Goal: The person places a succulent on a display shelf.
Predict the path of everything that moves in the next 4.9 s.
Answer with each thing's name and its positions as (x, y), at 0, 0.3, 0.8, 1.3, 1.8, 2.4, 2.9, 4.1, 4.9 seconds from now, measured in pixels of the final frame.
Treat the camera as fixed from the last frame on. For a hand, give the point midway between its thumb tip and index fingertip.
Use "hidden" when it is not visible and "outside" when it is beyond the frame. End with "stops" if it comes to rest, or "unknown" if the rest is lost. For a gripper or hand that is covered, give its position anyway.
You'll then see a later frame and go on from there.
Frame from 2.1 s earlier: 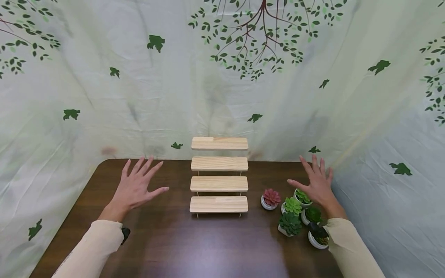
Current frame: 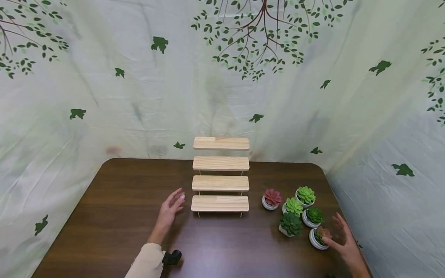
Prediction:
pinkish-brown succulent in white ribbed pot: (321, 238) (321, 238) (321, 238) (321, 237) (325, 235) (325, 215) (308, 193) (263, 153) (223, 136)
left hand: (177, 192) (181, 197) (186, 200) (188, 204) stops
right hand: (325, 222) (318, 229) (313, 234) (313, 236) (320, 233) (319, 214) (303, 192) (257, 153) (217, 138)

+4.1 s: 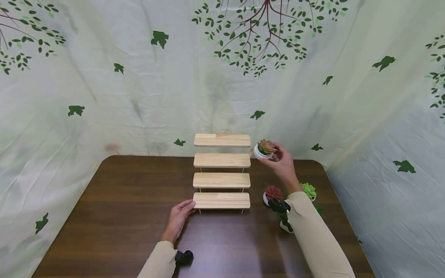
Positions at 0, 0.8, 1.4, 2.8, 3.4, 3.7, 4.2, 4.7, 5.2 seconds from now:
pinkish-brown succulent in white ribbed pot: (264, 150) (224, 133) (203, 132) stops
right hand: (258, 151) (218, 135) (197, 133) (253, 154) (301, 178) (314, 193) (312, 207) (305, 209) (307, 209)

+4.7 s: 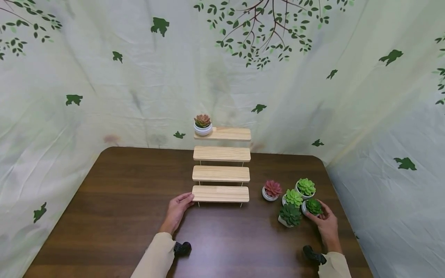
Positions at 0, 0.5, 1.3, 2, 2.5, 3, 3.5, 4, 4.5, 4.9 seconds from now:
dark green succulent in white ribbed pot: (312, 208) (313, 208) (322, 197) (301, 170) (281, 150) (255, 135) (232, 126) (223, 126) stops
right hand: (304, 205) (306, 205) (314, 194) (293, 167) (274, 148) (248, 134) (225, 125) (217, 124) (226, 126) (250, 137)

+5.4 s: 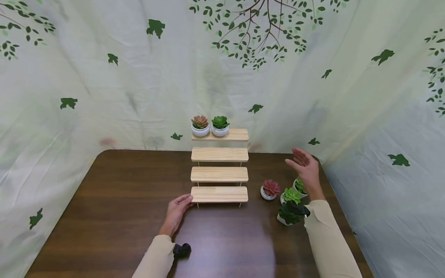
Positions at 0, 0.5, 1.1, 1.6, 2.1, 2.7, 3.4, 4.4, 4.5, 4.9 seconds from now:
light green succulent in tall white pot: (300, 187) (300, 187) (300, 187) (302, 186) (305, 186) (311, 183) (298, 170) (267, 142) (265, 140) (258, 132)
right hand: (283, 154) (304, 169) (306, 186) (299, 187) (300, 188) (306, 184) (293, 171) (262, 142) (260, 140) (253, 132)

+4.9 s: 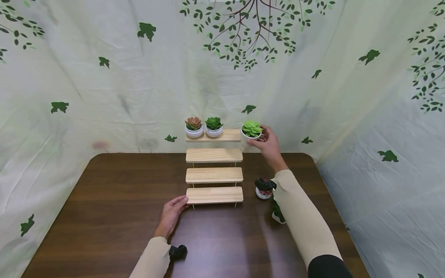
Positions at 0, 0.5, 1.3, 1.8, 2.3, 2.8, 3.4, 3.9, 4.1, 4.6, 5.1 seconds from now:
light green succulent in tall white pot: (251, 132) (241, 126) (235, 123) stops
right hand: (247, 132) (237, 126) (231, 123) (245, 128) (268, 145) (281, 168) (287, 188) (283, 197) (283, 197) (281, 195) (280, 188)

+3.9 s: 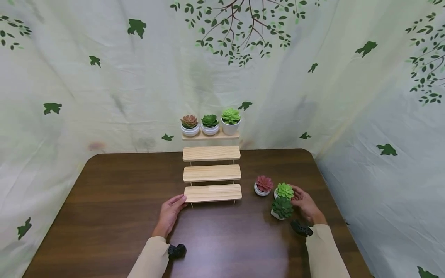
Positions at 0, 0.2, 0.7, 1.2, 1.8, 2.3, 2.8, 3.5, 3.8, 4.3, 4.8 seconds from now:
light green succulent in short white pot: (284, 192) (284, 191) (282, 191) (285, 183) (280, 166) (258, 154) (239, 148) (212, 144) (202, 145) (193, 147) (190, 147)
right hand: (282, 193) (281, 194) (279, 192) (279, 185) (273, 167) (251, 156) (232, 150) (207, 145) (196, 146) (187, 148) (184, 148)

